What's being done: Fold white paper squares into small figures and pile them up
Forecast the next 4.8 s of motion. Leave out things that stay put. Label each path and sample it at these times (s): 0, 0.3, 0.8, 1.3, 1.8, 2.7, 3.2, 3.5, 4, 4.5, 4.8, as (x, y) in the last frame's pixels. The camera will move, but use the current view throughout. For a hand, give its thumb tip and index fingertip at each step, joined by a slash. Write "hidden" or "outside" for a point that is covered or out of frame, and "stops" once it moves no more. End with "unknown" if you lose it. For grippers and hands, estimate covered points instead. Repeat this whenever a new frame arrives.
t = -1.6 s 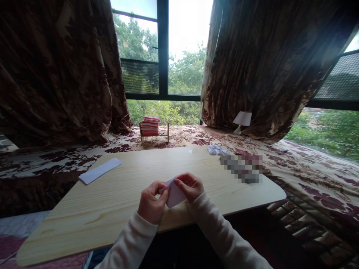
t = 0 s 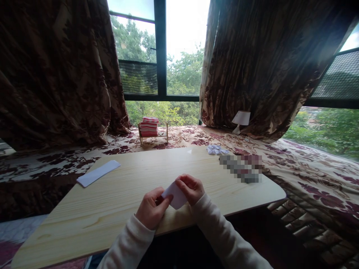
folded white paper: (176, 195) (176, 195) (176, 195) (171, 182) (169, 182) (172, 185) (172, 186) (172, 186) (167, 179) (154, 173) (170, 182)
left hand: (173, 196)/(171, 203) (173, 196)/(170, 205) (170, 197)/(169, 205) (166, 189)/(164, 199) (168, 190)/(168, 199) (172, 195)/(172, 204) (171, 194)/(171, 205) (169, 193)/(170, 203) (167, 189)/(170, 193) (159, 183)/(160, 188) (170, 189)/(171, 197)
right hand: (177, 181)/(177, 184) (177, 181)/(176, 182) (176, 181)/(176, 183) (175, 182)/(172, 183) (181, 175)/(181, 176) (179, 177)/(180, 180) (180, 177)/(181, 171) (179, 176)/(176, 183) (168, 189)/(166, 190) (183, 171)/(180, 176) (174, 179)/(173, 185)

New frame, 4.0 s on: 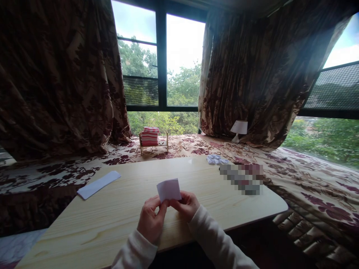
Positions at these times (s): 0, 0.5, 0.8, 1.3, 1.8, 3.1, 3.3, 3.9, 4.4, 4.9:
folded white paper: (169, 191) (156, 185) (172, 194) (172, 202) (174, 198) (172, 208) (172, 208) (172, 210) (172, 211) (175, 210)
left hand: (169, 201)/(172, 205) (161, 195)/(162, 200) (172, 201)/(173, 210) (167, 199)/(166, 203) (165, 199)/(163, 198) (166, 201)/(166, 202) (167, 201)/(166, 202) (166, 202)/(165, 202) (167, 201)/(166, 195) (172, 203)/(173, 206)
right hand: (170, 201)/(167, 202) (185, 182)/(182, 187) (176, 190)/(175, 197) (174, 193)/(171, 195) (177, 191)/(174, 192) (174, 197)/(173, 198) (173, 197)/(173, 199) (172, 198)/(171, 199) (173, 198)/(172, 201) (174, 195)/(174, 198)

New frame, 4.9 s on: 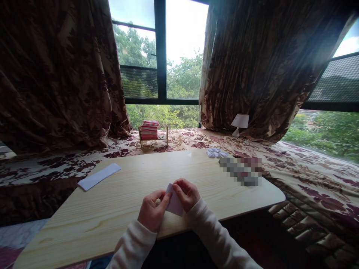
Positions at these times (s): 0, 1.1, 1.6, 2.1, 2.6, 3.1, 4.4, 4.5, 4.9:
folded white paper: (174, 200) (174, 191) (174, 192) (173, 194) (172, 196) (171, 176) (173, 184) (172, 186) (173, 194)
left hand: (171, 194)/(172, 197) (170, 191)/(167, 202) (165, 191)/(164, 206) (171, 192)/(170, 199) (161, 196)/(160, 204) (164, 182)/(165, 190) (170, 186)/(173, 189) (170, 187)/(172, 191) (171, 190)/(175, 191)
right hand: (174, 186)/(173, 189) (180, 177)/(178, 181) (179, 179)/(177, 182) (178, 180)/(178, 184) (176, 181)/(176, 185) (182, 174)/(179, 177) (175, 186)/(175, 191) (174, 188)/(173, 188) (175, 190)/(173, 187)

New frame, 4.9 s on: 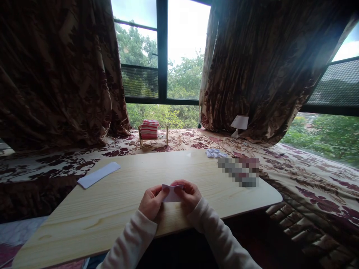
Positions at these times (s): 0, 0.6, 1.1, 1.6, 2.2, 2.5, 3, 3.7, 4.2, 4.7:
right hand: (175, 189)/(172, 187) (178, 193)/(173, 192) (175, 190)/(172, 193) (175, 190)/(172, 193) (180, 190)/(175, 188) (180, 190)/(177, 193) (177, 183)/(177, 186) (178, 183)/(178, 186) (175, 189)/(176, 192) (176, 187)/(177, 191)

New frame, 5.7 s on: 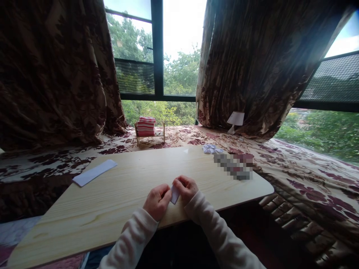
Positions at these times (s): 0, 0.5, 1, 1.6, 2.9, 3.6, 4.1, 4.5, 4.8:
folded white paper: (175, 194) (174, 187) (172, 195) (174, 188) (171, 188) (172, 185) (171, 184) (172, 185) (172, 190)
left hand: (173, 190)/(168, 200) (171, 188)/(168, 199) (172, 188)/(169, 198) (171, 187)/(170, 194) (168, 188)/(164, 199) (169, 186)/(167, 197) (165, 182)/(166, 189) (168, 185)/(168, 194) (169, 188)/(166, 198)
right hand: (174, 181)/(174, 187) (180, 169)/(176, 182) (171, 179)/(170, 185) (174, 176)/(173, 178) (176, 168)/(172, 174) (170, 178)/(173, 184) (172, 176)/(173, 181) (168, 181)/(172, 184) (169, 178)/(173, 186)

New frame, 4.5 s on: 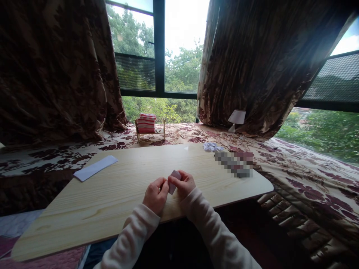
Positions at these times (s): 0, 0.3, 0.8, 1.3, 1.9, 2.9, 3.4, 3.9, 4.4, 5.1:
folded white paper: (173, 182) (173, 186) (172, 181) (169, 180) (168, 178) (169, 180) (170, 182) (168, 179) (163, 180) (173, 189)
left hand: (169, 182)/(169, 190) (170, 184)/(167, 194) (167, 180)/(166, 191) (175, 184)/(173, 192) (163, 177)/(165, 180) (172, 184)/(170, 175) (166, 178)/(169, 176) (165, 178)/(166, 178) (151, 173)/(152, 175) (172, 187)/(170, 175)
right hand: (169, 178)/(173, 180) (170, 175)/(174, 182) (181, 162)/(180, 173) (176, 170)/(176, 178) (179, 169)/(175, 183) (172, 176)/(172, 181) (171, 178)/(174, 174) (177, 180)/(176, 179) (183, 183)/(181, 188) (179, 176)/(179, 177)

